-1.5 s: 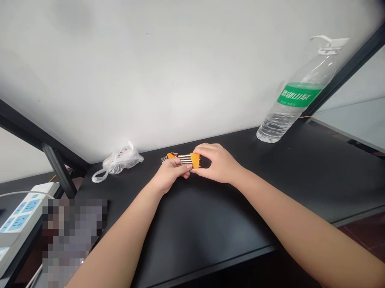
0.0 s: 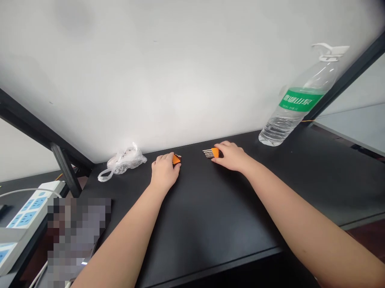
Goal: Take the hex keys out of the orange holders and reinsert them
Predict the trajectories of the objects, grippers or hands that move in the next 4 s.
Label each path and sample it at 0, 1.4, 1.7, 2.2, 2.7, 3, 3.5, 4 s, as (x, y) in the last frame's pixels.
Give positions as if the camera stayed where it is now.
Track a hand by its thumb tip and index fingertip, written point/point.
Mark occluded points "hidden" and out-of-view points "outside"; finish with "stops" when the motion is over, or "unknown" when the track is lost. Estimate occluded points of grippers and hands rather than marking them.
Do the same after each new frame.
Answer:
orange hex key holder: (176, 159) (187, 169) stops
left hand: (179, 165)/(176, 155) (189, 173)/(187, 169) stops
right hand: (213, 158)/(213, 150) (205, 159)/(207, 163) (209, 159)/(213, 161) (213, 163)/(213, 162) (216, 166)/(214, 165) (216, 169)/(215, 169) (215, 170)/(215, 167) (216, 170)/(219, 169)

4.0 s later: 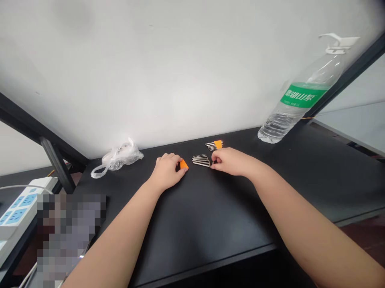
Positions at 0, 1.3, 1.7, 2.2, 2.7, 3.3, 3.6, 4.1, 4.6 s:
right hand: (214, 167)/(217, 166) (213, 174)/(213, 172) (212, 164)/(209, 166) (204, 164)/(209, 160) (206, 167)/(208, 164) (215, 159)/(214, 160) (217, 158)/(216, 162) (210, 163)/(211, 161) (209, 170)/(208, 168)

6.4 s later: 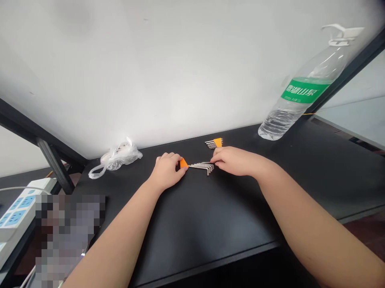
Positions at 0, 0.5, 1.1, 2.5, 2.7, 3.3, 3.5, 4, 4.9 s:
orange hex key holder: (183, 163) (183, 163) (183, 164) (180, 153) (181, 154) (191, 160) stops
large silver hex key: hidden hidden hidden (194, 155) (195, 155) (186, 166) (187, 168) stops
left hand: (186, 167)/(184, 163) (186, 167)/(183, 163) (185, 168)/(184, 156) (185, 159)/(180, 143) (187, 160)/(182, 144) (197, 170)/(192, 148) (195, 170)/(193, 153) (193, 169)/(192, 159) (193, 170)/(194, 154)
right hand: (218, 165)/(212, 169) (212, 166)/(212, 168) (210, 166)/(210, 165) (207, 155)/(205, 159) (207, 154)/(204, 160) (196, 163)/(196, 162) (195, 164)/(196, 164) (196, 166)/(196, 169) (213, 168)/(212, 168)

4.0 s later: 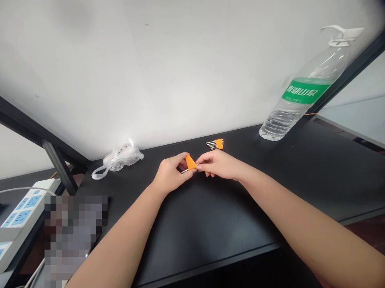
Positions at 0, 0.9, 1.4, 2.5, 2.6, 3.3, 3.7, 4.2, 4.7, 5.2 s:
silver hex key: hidden (204, 166) (200, 158) hidden hidden hidden hidden hidden hidden hidden
silver hex key: hidden hidden hidden (206, 162) (206, 164) (197, 159) hidden hidden hidden hidden
right hand: (197, 167)/(197, 170) (214, 169)/(213, 168) (212, 157)/(211, 161) (216, 166)/(216, 167) (216, 166)/(216, 166) (208, 157)/(204, 162) (202, 166)/(194, 169) (212, 165)/(213, 165) (211, 162)/(208, 163) (204, 164)/(197, 167)

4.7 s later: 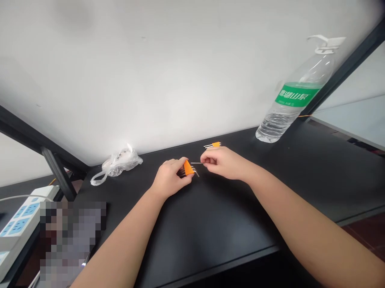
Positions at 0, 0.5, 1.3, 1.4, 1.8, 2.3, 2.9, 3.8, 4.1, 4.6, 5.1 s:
thin silver hex key: hidden hidden (205, 164) (205, 164) (206, 163) (195, 164) hidden hidden hidden hidden hidden
small silver hex key: hidden hidden hidden hidden hidden hidden hidden (203, 168) (195, 166) hidden hidden
right hand: (209, 166)/(206, 167) (202, 168)/(195, 171) (214, 166)/(214, 169) (215, 167)/(214, 169) (215, 165)/(216, 168) (206, 165)/(204, 169) (200, 172)/(193, 171) (213, 173)/(213, 173) (206, 169)/(204, 171) (203, 167)/(198, 173) (214, 165)/(214, 164)

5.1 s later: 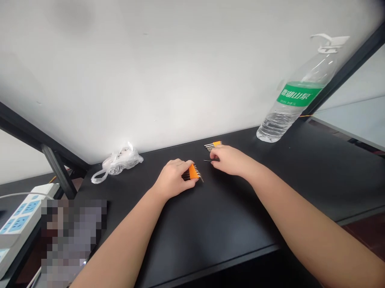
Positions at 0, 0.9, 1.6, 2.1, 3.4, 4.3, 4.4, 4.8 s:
orange hex key holder: (193, 172) (193, 172) (193, 173) (193, 174) (194, 175) (184, 165) (181, 163) (172, 159)
hex key set in orange holder: (217, 144) (217, 144) (217, 144) (217, 144) (217, 144) (217, 144) (216, 146) (198, 163)
tiny silver hex key: (208, 161) (202, 168) (195, 165) (196, 165) hidden hidden hidden hidden
left hand: (195, 180)/(195, 169) (194, 179)/(194, 172) (194, 179)/(189, 177) (194, 180)/(190, 176) (195, 180)/(196, 174) (186, 171)/(185, 157) (182, 167)/(181, 154) (187, 170)/(190, 163)
right hand: (214, 164)/(214, 163) (209, 172)/(209, 173) (204, 168)/(204, 172) (204, 167)/(201, 173) (202, 167)/(196, 173) (220, 143)/(217, 135) (220, 148)/(215, 138) (201, 167)/(196, 154)

